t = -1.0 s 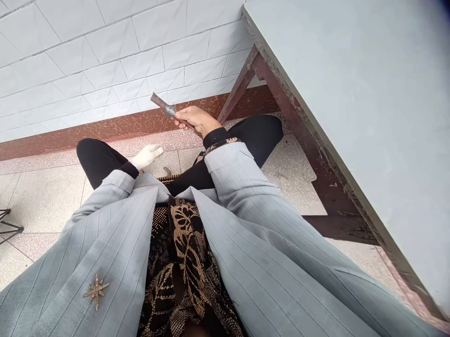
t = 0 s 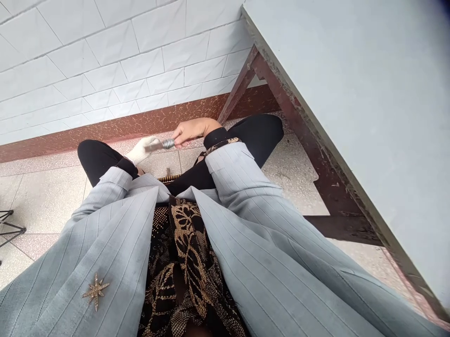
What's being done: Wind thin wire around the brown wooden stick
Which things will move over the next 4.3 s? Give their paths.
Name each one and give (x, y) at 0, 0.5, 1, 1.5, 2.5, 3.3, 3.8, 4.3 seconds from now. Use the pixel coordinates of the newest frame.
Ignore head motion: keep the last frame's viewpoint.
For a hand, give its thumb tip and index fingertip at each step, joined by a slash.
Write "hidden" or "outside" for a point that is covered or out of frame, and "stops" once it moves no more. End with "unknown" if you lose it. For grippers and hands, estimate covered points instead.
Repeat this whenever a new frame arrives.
brown wooden stick wrapped with wire: (176, 141) (176, 118) (179, 143) (173, 128) (178, 148) (174, 121) (177, 149) (175, 118)
right hand: (172, 149)/(177, 149) (166, 118)/(173, 124) (178, 148)/(181, 148) (168, 135)/(174, 137) (176, 155)/(181, 153) (167, 126)/(173, 129) (176, 156)/(182, 153) (167, 120)/(176, 125)

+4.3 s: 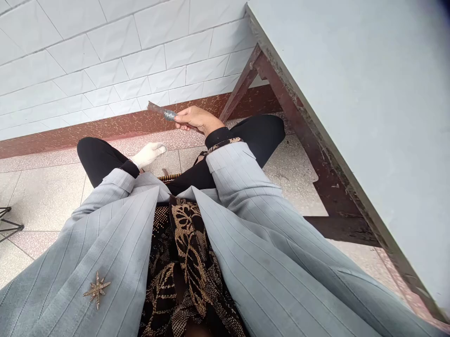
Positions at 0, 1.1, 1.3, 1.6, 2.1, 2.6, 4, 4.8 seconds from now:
brown wooden stick wrapped with wire: (176, 117) (176, 144) (173, 124) (176, 119) (179, 147) (175, 120) (174, 126) (178, 139)
left hand: (169, 148)/(164, 156) (162, 137)/(159, 143) (167, 139)/(165, 148) (165, 144)/(163, 152) (165, 143)/(160, 149) (167, 138)/(164, 149) (167, 136)/(165, 146) (160, 140)/(158, 147)
right hand: (168, 119)/(177, 124) (171, 151)/(178, 151) (165, 127)/(173, 132) (169, 122)/(175, 126) (176, 152)/(181, 151) (167, 123)/(176, 127) (166, 131)/(173, 135) (175, 145)/(180, 146)

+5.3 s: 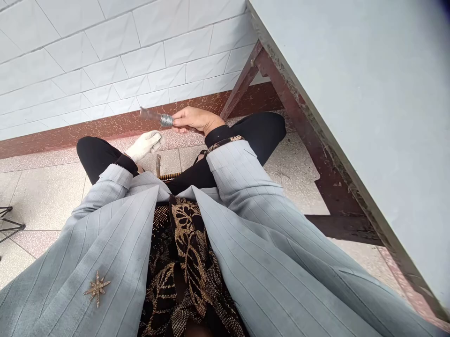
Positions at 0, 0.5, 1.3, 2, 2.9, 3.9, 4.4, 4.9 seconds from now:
brown wooden stick wrapped with wire: (174, 122) (175, 120) (174, 127) (177, 133) (174, 119) (177, 151) (176, 116) (179, 142)
right hand: (165, 126)/(170, 130) (167, 123)/(174, 126) (168, 135)/(173, 137) (175, 138)/(179, 139) (167, 122)/(173, 128) (173, 158)/(182, 155) (168, 118)/(174, 123) (178, 146)/(182, 148)

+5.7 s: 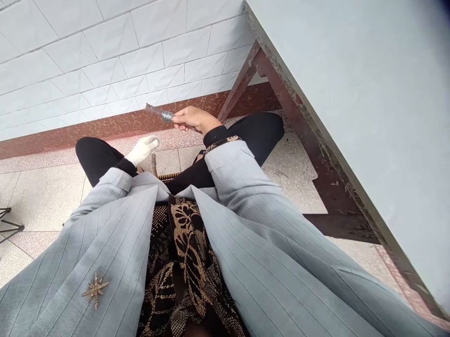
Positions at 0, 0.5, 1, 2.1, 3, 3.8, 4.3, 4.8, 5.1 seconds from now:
brown wooden stick wrapped with wire: (174, 118) (178, 140) (174, 134) hidden (178, 132) (173, 120) (174, 131) (179, 151) (176, 142)
right hand: (166, 120)/(174, 124) (175, 146)/(181, 146) (164, 137)/(172, 142) unknown

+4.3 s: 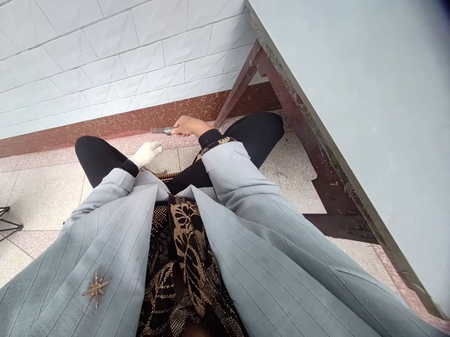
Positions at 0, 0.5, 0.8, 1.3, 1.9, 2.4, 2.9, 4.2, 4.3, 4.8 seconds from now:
brown wooden stick wrapped with wire: (174, 130) (179, 151) (175, 141) (173, 121) (177, 139) (174, 146) (174, 128) (176, 116) (176, 120) (176, 149)
left hand: (161, 148)/(159, 154) (163, 147)/(161, 152) (160, 142)/(158, 148) (164, 147)/(161, 153) (164, 151)/(161, 157) (163, 144)/(159, 149) (162, 145)/(160, 152) (163, 142)/(160, 150) (162, 142)/(159, 150) (157, 139)/(153, 144)
right hand: (171, 134)/(176, 138) (174, 158)/(183, 155) (168, 147)/(174, 148) (165, 122)/(172, 128) (175, 144)/(180, 145) (170, 152)/(175, 152) (172, 132)/(175, 135) (167, 118)/(173, 123) (171, 123)/(174, 126) (172, 156)/(177, 156)

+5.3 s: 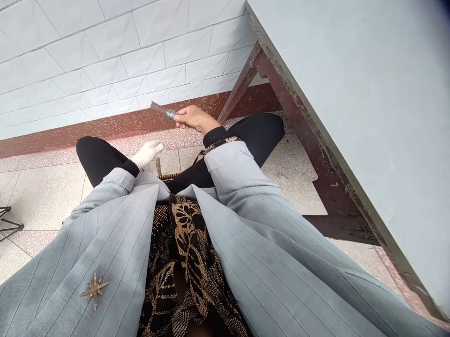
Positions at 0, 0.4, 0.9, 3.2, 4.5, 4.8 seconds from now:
brown wooden stick wrapped with wire: (176, 116) (179, 139) (172, 131) hidden (174, 143) (175, 122)
left hand: (166, 144)/(163, 152) (161, 143)/(160, 149) (162, 138)/(159, 146) (160, 142)/(158, 147) (159, 140)/(158, 145) (164, 145)/(163, 151)
right hand: (169, 120)/(172, 124) (177, 143)/(182, 144) (164, 137)/(168, 139) unknown

